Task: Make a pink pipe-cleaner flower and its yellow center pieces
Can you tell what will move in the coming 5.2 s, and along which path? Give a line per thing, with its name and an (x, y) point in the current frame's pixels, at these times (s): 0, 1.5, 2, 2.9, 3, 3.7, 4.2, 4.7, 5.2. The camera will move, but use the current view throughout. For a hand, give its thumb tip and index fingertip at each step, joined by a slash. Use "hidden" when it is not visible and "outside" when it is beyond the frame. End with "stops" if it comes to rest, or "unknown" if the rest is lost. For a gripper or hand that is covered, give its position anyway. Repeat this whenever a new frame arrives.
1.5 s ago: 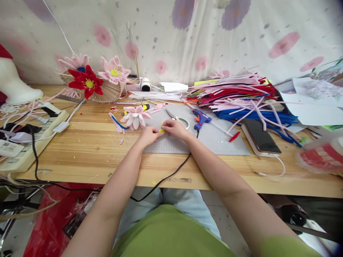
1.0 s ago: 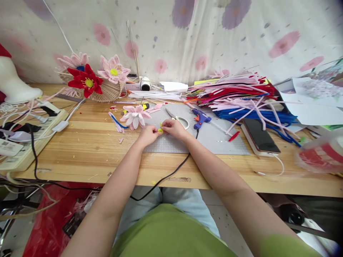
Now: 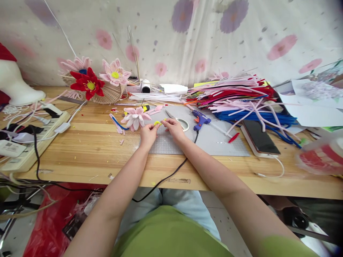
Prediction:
right hand: (161, 120)/(163, 124) (159, 124)/(162, 127) (158, 124)/(162, 126) (159, 125)/(162, 126) (159, 124)/(162, 125) (159, 124)/(163, 126) (158, 125)/(159, 125) (162, 125)/(164, 127) (186, 113)/(190, 115)

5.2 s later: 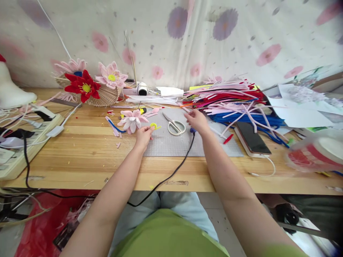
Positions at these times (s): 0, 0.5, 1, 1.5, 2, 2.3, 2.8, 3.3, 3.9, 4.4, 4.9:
yellow pipe-cleaner coil: (154, 126) (153, 125) (154, 126) (153, 126) (156, 127) (157, 128) (159, 129) stops
blue hot glue gun: (193, 126) (195, 119) (190, 118) (182, 117) (179, 122) (185, 120) (176, 120) (174, 121) (181, 127) stops
right hand: (183, 116)/(186, 118) (193, 124)/(201, 120) unknown

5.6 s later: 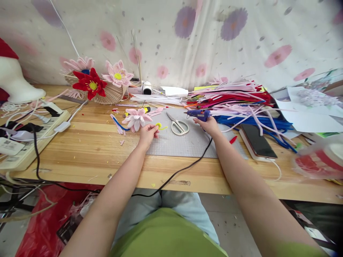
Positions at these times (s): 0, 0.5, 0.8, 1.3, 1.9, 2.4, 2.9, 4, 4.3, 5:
yellow pipe-cleaner coil: (159, 126) (158, 125) (159, 125) (159, 126) (160, 126) (160, 128) (164, 130) stops
right hand: (193, 119)/(197, 121) (195, 121)/(203, 119) (179, 130)/(183, 132) (164, 127)/(166, 129) (164, 127)/(166, 129) (161, 128)/(164, 129) (162, 128)/(166, 130) (163, 126)/(166, 128) stops

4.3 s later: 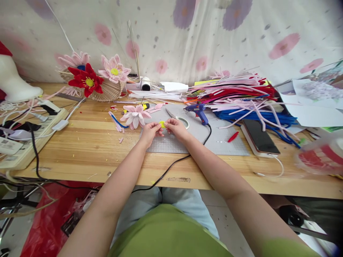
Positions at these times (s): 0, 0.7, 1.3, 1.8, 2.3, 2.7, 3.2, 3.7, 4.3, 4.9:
left hand: (163, 123)/(160, 126) (160, 120)/(156, 125) (164, 125)/(151, 123) (165, 126)/(152, 122) (162, 126)/(154, 122) (166, 124)/(163, 126) (163, 118)/(162, 127) (157, 118)/(153, 124) (160, 123)/(149, 121) (162, 124)/(151, 121)

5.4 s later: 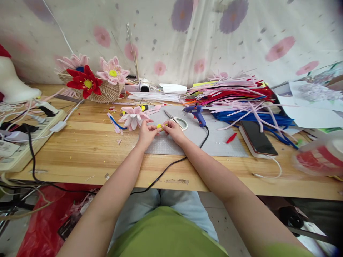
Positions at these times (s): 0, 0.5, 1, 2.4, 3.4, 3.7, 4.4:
right hand: (160, 124)/(163, 127) (160, 123)/(163, 126) (161, 124)/(162, 127) (161, 123)/(162, 126) (160, 126)/(167, 124) (161, 125)/(166, 124) (164, 123)/(172, 120)

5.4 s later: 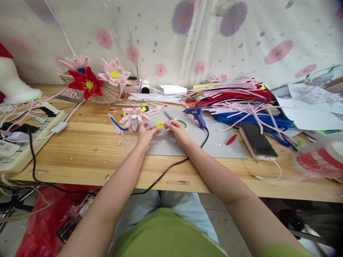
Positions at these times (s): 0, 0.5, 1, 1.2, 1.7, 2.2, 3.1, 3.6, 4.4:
blue hot glue gun: (196, 112) (196, 112) (196, 112) (187, 121) (181, 124) (181, 125) (182, 123) (181, 124) (193, 114)
right hand: (165, 123)/(166, 126) (197, 124)/(201, 129) (190, 119)/(191, 120) (183, 127)/(185, 128) (177, 132)/(177, 129) (177, 131)/(177, 129) (177, 129)/(179, 127) (177, 130)/(177, 128) (187, 118)/(193, 119)

